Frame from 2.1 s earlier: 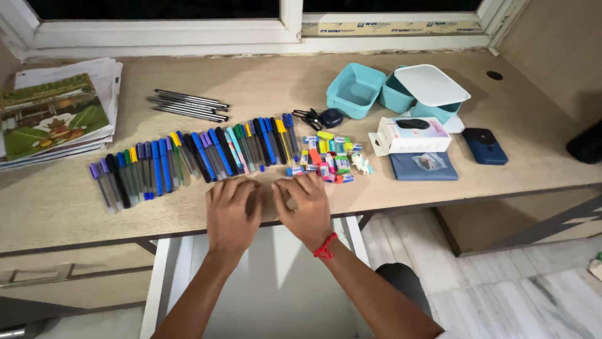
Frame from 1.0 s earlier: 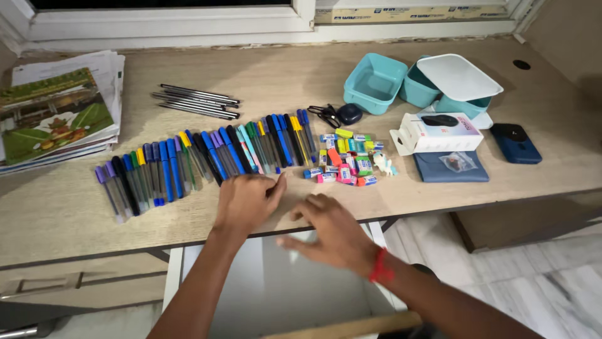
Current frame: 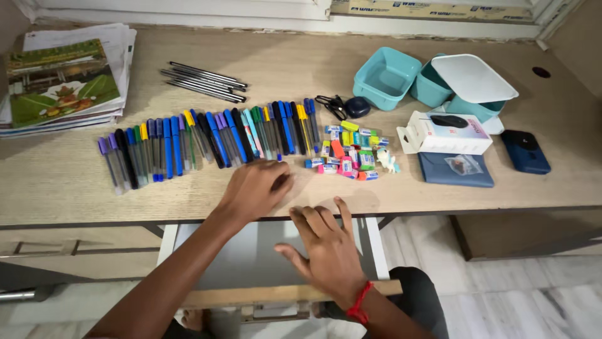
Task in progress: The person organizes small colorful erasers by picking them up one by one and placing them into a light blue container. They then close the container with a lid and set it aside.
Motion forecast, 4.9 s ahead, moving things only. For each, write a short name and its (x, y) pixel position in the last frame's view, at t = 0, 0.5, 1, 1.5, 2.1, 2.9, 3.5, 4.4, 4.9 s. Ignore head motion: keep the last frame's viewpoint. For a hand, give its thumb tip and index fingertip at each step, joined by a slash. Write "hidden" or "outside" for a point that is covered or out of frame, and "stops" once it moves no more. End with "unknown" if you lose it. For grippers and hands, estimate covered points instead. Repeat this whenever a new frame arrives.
wooden drawer with white interior: (280, 282) (273, 285) (282, 276) (279, 264) (273, 264) (274, 255) (275, 254) (272, 239) (275, 235)
left hand: (290, 180)/(280, 180) (272, 227)/(257, 200) (266, 238)/(246, 198) (257, 228)/(246, 204) (252, 214)/(245, 207) (248, 201)/(242, 205) (249, 193)/(243, 206) (253, 206)/(241, 205) (263, 215)/(244, 199)
right hand: (277, 247)/(293, 211) (286, 235)/(294, 214) (281, 239)/(296, 205) (282, 232)/(299, 207) (284, 227)/(298, 216) (279, 217)/(299, 215) (278, 214)/(300, 218) stops

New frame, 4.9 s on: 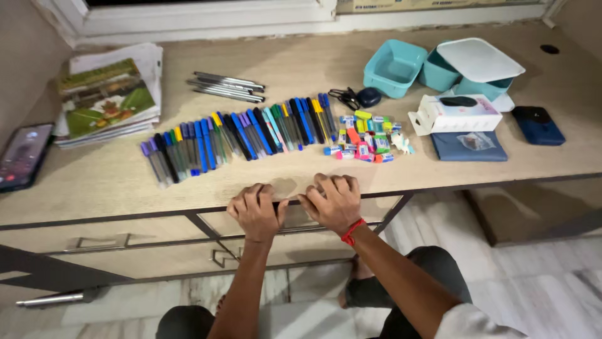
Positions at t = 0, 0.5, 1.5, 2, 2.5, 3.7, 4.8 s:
row of colored pens: (240, 134) (240, 134) (240, 134) (240, 134) (240, 134) (222, 115) (234, 118)
black padded chair: hidden hidden hidden hidden (330, 306) (317, 301) (317, 301)
left hand: (287, 198)/(268, 186) (281, 190)/(272, 189) (332, 322)/(327, 312) (321, 310)/(312, 313) (317, 293)/(303, 312) (219, 136)/(183, 122) (243, 146)/(208, 116)
right hand: (300, 193)/(311, 191) (305, 195)/(308, 186) (342, 323)/(347, 321) (338, 310)/(349, 316) (322, 291)/(340, 302) (273, 135)/(290, 106) (256, 131)/(280, 98)

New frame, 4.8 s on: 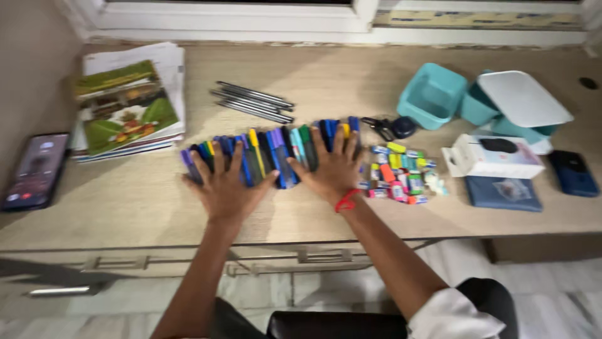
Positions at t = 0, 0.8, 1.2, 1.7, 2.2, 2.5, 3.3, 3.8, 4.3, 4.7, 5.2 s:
pile of colorful erasers: (399, 173) (399, 173) (399, 173) (399, 173) (399, 173) (399, 173) (399, 173) (409, 177) (411, 173) (417, 175) (416, 174)
left hand: (274, 179)/(238, 143) (273, 170)/(238, 134) (269, 170)/(236, 134) (262, 170)/(237, 136) (261, 171)/(238, 137) (261, 170)/(234, 135) (376, 227)/(359, 175) (404, 210)/(406, 167) (410, 204)/(419, 161) (429, 200)/(418, 157) (433, 197)/(412, 151)
right hand: (288, 163)/(315, 127) (293, 154)/(318, 120) (270, 165)/(281, 137) (261, 168)/(272, 142) (259, 169)/(274, 141) (260, 168)/(274, 137) (372, 224)/(410, 180) (404, 203)/(421, 165) (413, 192)/(433, 163) (469, 178)/(476, 166) (541, 143)/(548, 137)

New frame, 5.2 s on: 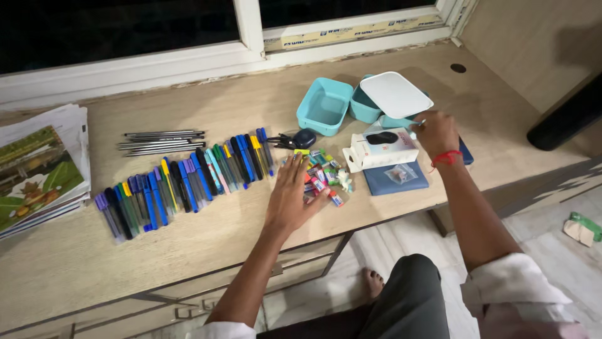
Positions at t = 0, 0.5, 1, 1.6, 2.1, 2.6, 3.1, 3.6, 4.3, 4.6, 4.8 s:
light blue container: (403, 119) (464, 114) (283, 194) (246, 221) (247, 219) (242, 224) (245, 223) stops
pile of colorful erasers: (322, 175) (322, 176) (306, 175) stops
pink eraser with printed sleeve: hidden hidden hidden (310, 195) (295, 199) hidden hidden hidden (231, 218) stops
pink eraser with printed sleeve: hidden hidden hidden hidden hidden (311, 196) (311, 196) (311, 196) (313, 195) (314, 195) (261, 208)
left hand: (329, 193)/(304, 157) (328, 192)/(303, 156) (229, 191)/(232, 179) (227, 220)/(222, 198) (221, 215)/(219, 195) (217, 218)/(215, 197) (220, 216)/(217, 198) (219, 215)/(218, 196) (212, 211)/(218, 197) stops
right hand: (413, 126)/(416, 120) (473, 133)/(472, 128) (317, 220)/(314, 211) (297, 223)/(301, 215) (292, 205)/(292, 192) (233, 218)/(227, 213) (237, 220)/(226, 211) (235, 219)/(229, 216) (313, 193)/(311, 184) (314, 198)/(308, 183) (266, 220)/(258, 206)

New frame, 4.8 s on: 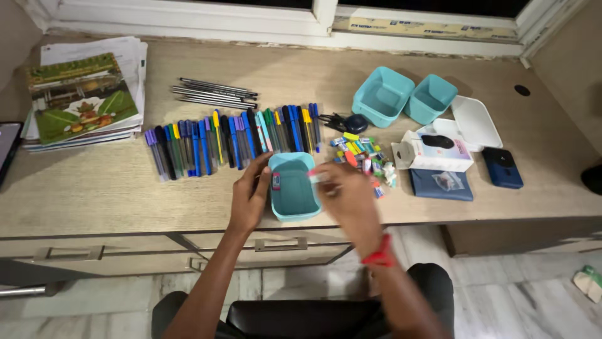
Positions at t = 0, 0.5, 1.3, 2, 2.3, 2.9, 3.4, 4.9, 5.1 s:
pink eraser with printed sleeve: (317, 176) (285, 178) stops
orange eraser: (351, 158) (351, 158) (351, 158) (351, 158) (351, 158) (351, 158) (320, 160) (292, 178) (292, 178)
right hand: (318, 189)/(314, 174) (289, 182)/(283, 173) (282, 185)/(282, 174) (291, 184)/(279, 170) (287, 185)/(280, 172) (345, 159)/(347, 144) (317, 164)/(317, 155) (317, 177)/(315, 167) (361, 180)/(361, 170)

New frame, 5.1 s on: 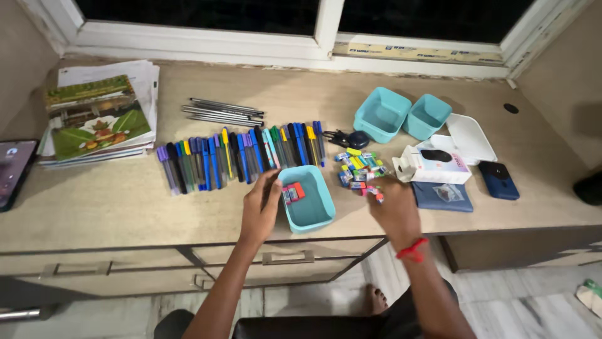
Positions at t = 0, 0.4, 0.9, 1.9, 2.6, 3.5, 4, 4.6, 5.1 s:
orange eraser with printed sleeve: (379, 196) (377, 204) (310, 184) (308, 189) (307, 188) stops
bright pink eraser with sleeve: (370, 190) (370, 190) (370, 190) (370, 190) (370, 190) (370, 190) (370, 190) (367, 196) (293, 205)
right hand: (367, 192)/(367, 183) (374, 209)/(375, 194) (310, 190)/(310, 181) (316, 193)/(309, 187) (317, 193)/(305, 180) (320, 196)/(311, 189) (375, 187)/(371, 179) (368, 203)/(366, 191) (307, 203)/(294, 199)

